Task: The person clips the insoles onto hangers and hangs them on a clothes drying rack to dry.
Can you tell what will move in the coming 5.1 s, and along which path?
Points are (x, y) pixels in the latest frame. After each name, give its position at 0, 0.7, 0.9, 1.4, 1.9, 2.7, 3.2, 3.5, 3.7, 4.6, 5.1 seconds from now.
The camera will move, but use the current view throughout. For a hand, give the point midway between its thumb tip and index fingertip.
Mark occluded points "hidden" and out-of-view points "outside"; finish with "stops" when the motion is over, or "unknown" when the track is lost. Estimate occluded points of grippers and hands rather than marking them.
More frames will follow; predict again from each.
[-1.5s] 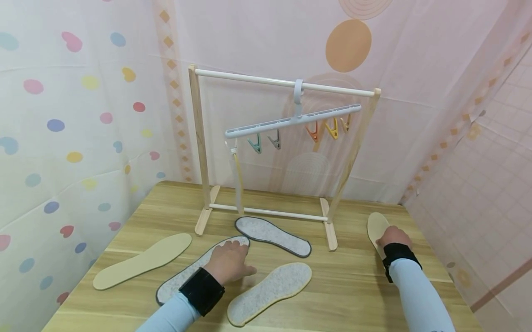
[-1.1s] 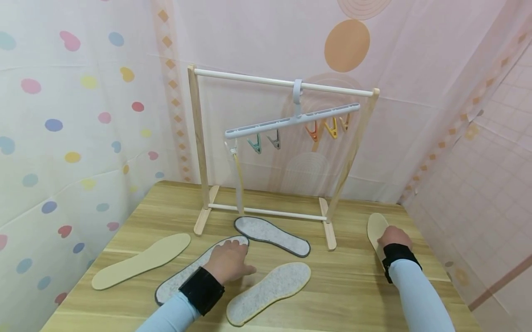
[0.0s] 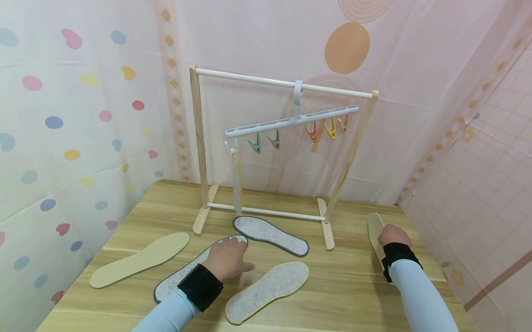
beige insole: (380, 241) (379, 238) (380, 237) (378, 236) (376, 233) (369, 229) (367, 229) (365, 227) (364, 226) (356, 223) (352, 223)
left hand: (236, 257) (235, 258) (236, 258) (235, 253) (235, 252) (234, 247) (233, 246) (232, 246) (231, 245) (231, 241) (230, 240)
right hand: (372, 238) (371, 236) (372, 235) (369, 231) (368, 227) (360, 221) (358, 221) (357, 220) (355, 219) (348, 217) (344, 217)

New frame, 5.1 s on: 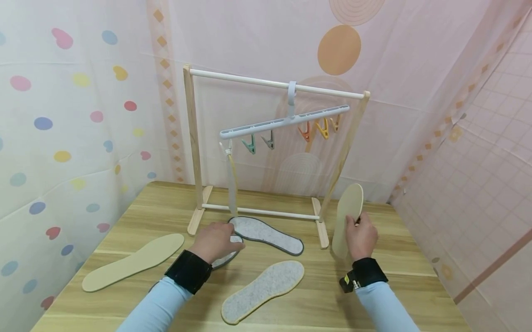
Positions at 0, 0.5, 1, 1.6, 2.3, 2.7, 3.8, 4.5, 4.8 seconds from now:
beige insole: (346, 221) (343, 221) (339, 219) (333, 219) (325, 221) (317, 219) (304, 218) (295, 222) (292, 222)
left hand: (226, 241) (226, 239) (226, 238) (227, 236) (226, 233) (226, 228) (227, 214) (231, 200) (233, 195)
right hand: (338, 216) (335, 215) (331, 213) (325, 215) (315, 214) (308, 212) (293, 212) (285, 216) (282, 216)

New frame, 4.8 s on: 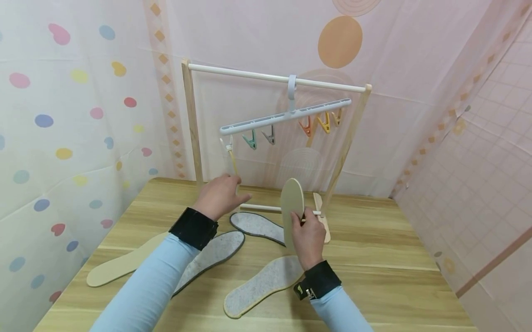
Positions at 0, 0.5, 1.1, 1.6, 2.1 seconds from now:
left hand: (233, 190) (239, 176) (243, 166) (243, 157) (240, 156)

